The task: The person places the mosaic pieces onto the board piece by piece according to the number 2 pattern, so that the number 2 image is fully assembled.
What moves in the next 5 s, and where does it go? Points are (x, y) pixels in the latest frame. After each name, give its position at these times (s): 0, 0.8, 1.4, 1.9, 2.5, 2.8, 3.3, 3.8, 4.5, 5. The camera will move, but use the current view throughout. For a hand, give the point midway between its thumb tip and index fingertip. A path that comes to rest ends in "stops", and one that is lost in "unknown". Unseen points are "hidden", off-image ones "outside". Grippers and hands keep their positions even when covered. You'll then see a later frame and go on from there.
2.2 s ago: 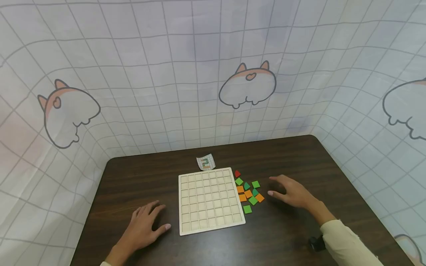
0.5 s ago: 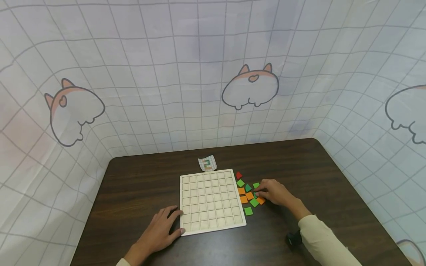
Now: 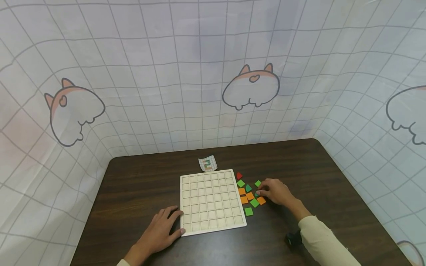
dark green quarter-circle tile: (257, 194) (258, 193) (259, 192) (257, 191) (255, 188) (250, 185) (240, 184) (231, 183) (223, 182) (218, 183)
right hand: (255, 190) (257, 190) (257, 188) (255, 187) (251, 184) (247, 182) (237, 182) (229, 180) (221, 180) (217, 180)

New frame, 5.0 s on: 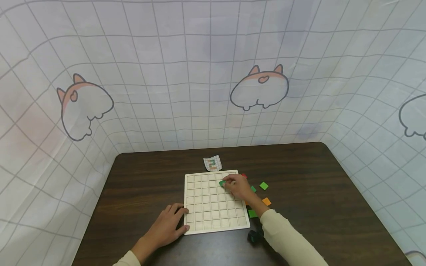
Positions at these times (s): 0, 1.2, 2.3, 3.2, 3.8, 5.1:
right hand: (222, 180) (219, 181) (219, 181) (232, 178) (260, 176) (260, 182)

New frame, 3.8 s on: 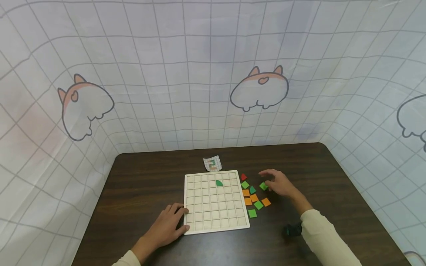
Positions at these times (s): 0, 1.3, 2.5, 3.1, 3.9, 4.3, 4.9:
light green square tile: (264, 186) (262, 185) (260, 187) (258, 182) (248, 180) (242, 181) (231, 180)
right hand: (260, 176) (259, 183) (257, 184) (255, 181) (246, 179) (240, 179) (231, 178)

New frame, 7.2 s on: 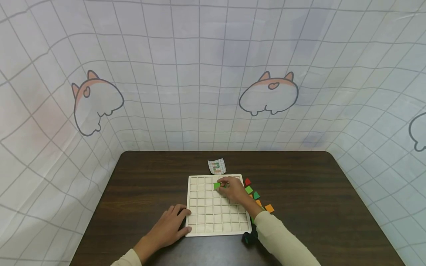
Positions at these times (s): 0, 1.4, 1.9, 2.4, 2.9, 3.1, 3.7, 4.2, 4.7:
right hand: (216, 184) (215, 184) (215, 184) (220, 183) (243, 186) (251, 188) (262, 200) (265, 204) (265, 206)

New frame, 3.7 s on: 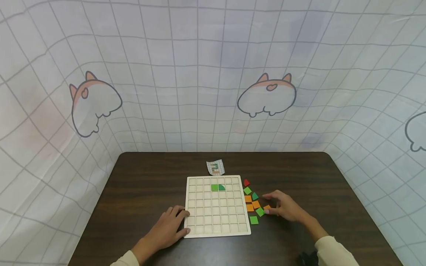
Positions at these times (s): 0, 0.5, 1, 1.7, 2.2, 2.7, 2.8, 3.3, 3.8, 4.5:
orange square tile: (268, 208) (269, 210) (268, 210) (266, 209) (266, 210) (266, 211) (266, 211) (267, 210) (259, 202) (241, 194)
right hand: (261, 201) (264, 205) (264, 207) (261, 206) (261, 207) (260, 208) (260, 208) (261, 206) (254, 200) (237, 193)

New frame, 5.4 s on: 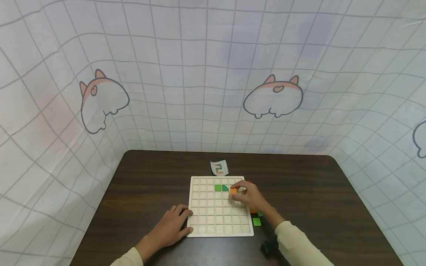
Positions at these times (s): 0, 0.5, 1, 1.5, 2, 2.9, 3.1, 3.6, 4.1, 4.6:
orange square tile: (233, 191) (228, 189) (223, 187) (217, 187) (215, 187) (213, 187) stops
right hand: (229, 190) (224, 188) (221, 185) (214, 186) (212, 185) stops

